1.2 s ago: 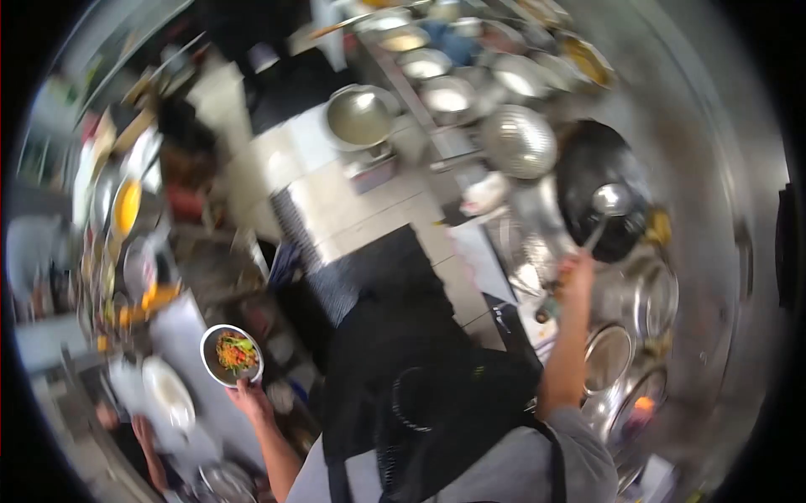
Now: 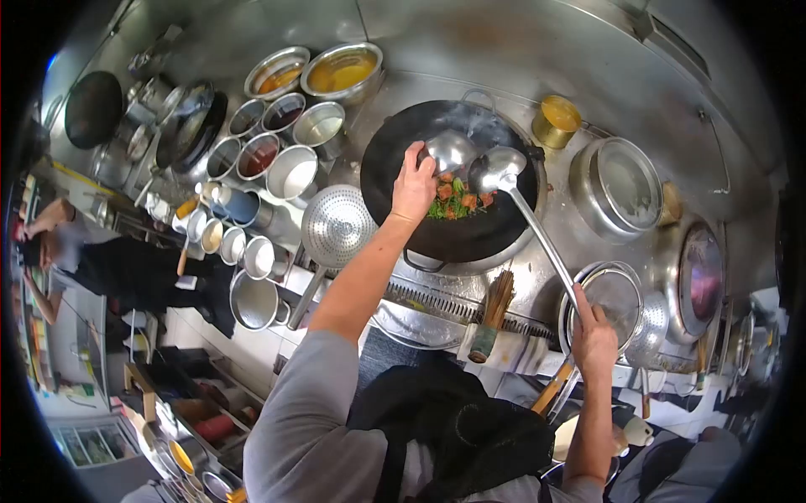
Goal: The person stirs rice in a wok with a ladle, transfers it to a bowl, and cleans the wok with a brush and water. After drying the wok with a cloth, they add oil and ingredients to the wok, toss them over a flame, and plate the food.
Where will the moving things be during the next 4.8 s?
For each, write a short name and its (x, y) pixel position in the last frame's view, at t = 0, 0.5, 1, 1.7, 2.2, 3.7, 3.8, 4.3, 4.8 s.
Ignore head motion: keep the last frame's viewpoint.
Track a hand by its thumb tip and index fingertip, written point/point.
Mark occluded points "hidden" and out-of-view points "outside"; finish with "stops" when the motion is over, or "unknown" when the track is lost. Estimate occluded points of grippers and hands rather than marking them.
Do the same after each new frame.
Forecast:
small steel bowl: (448, 153) (246, 373) outside hidden hidden hidden hidden hidden hidden
long steel ladle: (536, 230) (481, 243) (492, 269) (484, 208) (495, 239) (484, 330) (488, 311) (484, 301) (499, 250)
black wok: (450, 182) (450, 182) (450, 182) (450, 182) (450, 182) (423, 269) (431, 241) (427, 231) (422, 229)
white cloth: (343, 302) (343, 302) (343, 302) (353, 295) (390, 263) (406, 361) (417, 319) (416, 299) (408, 308)
left hand: (420, 169)/(421, 159) (257, 391)/(250, 387) outside (354, 294)/(336, 277) (381, 241)/(396, 244) (408, 342)/(415, 334) (414, 302)/(417, 305) (412, 284)/(417, 285) (409, 293)/(415, 296)
right hand: (581, 319)/(579, 283) (526, 295)/(519, 267) (531, 323)/(533, 294) (480, 251)/(490, 232) (531, 312)/(534, 282) (545, 383)/(542, 350) (544, 367)/(540, 336) (533, 363)/(532, 332) (499, 352)/(517, 322)

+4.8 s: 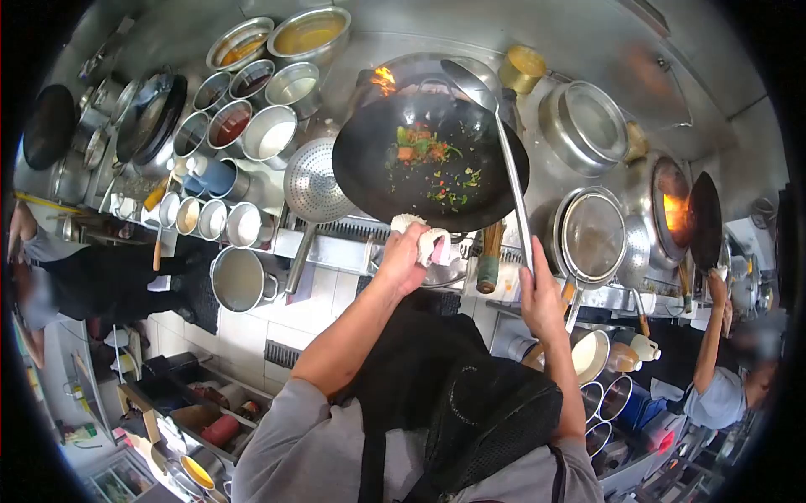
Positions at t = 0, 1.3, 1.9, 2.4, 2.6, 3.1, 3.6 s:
long steel ladle: (511, 170) (477, 213) (484, 155) (442, 216) (359, 314) outside outside
black wok: (431, 160) (421, 144) (423, 115) (430, 127) (430, 127) hidden hidden
white cloth: (427, 240) (392, 214) (389, 216) (385, 232) (360, 341) outside outside
left hand: (426, 224)/(431, 227) (392, 201)/(395, 196) (388, 203)/(376, 188) (366, 220)/(371, 224) (344, 334)/(349, 334) outside outside
right hand: (526, 268)/(538, 236) (504, 257)/(498, 241) (539, 217)/(516, 198) (521, 257)/(495, 230) (449, 312)/(420, 293) outside outside

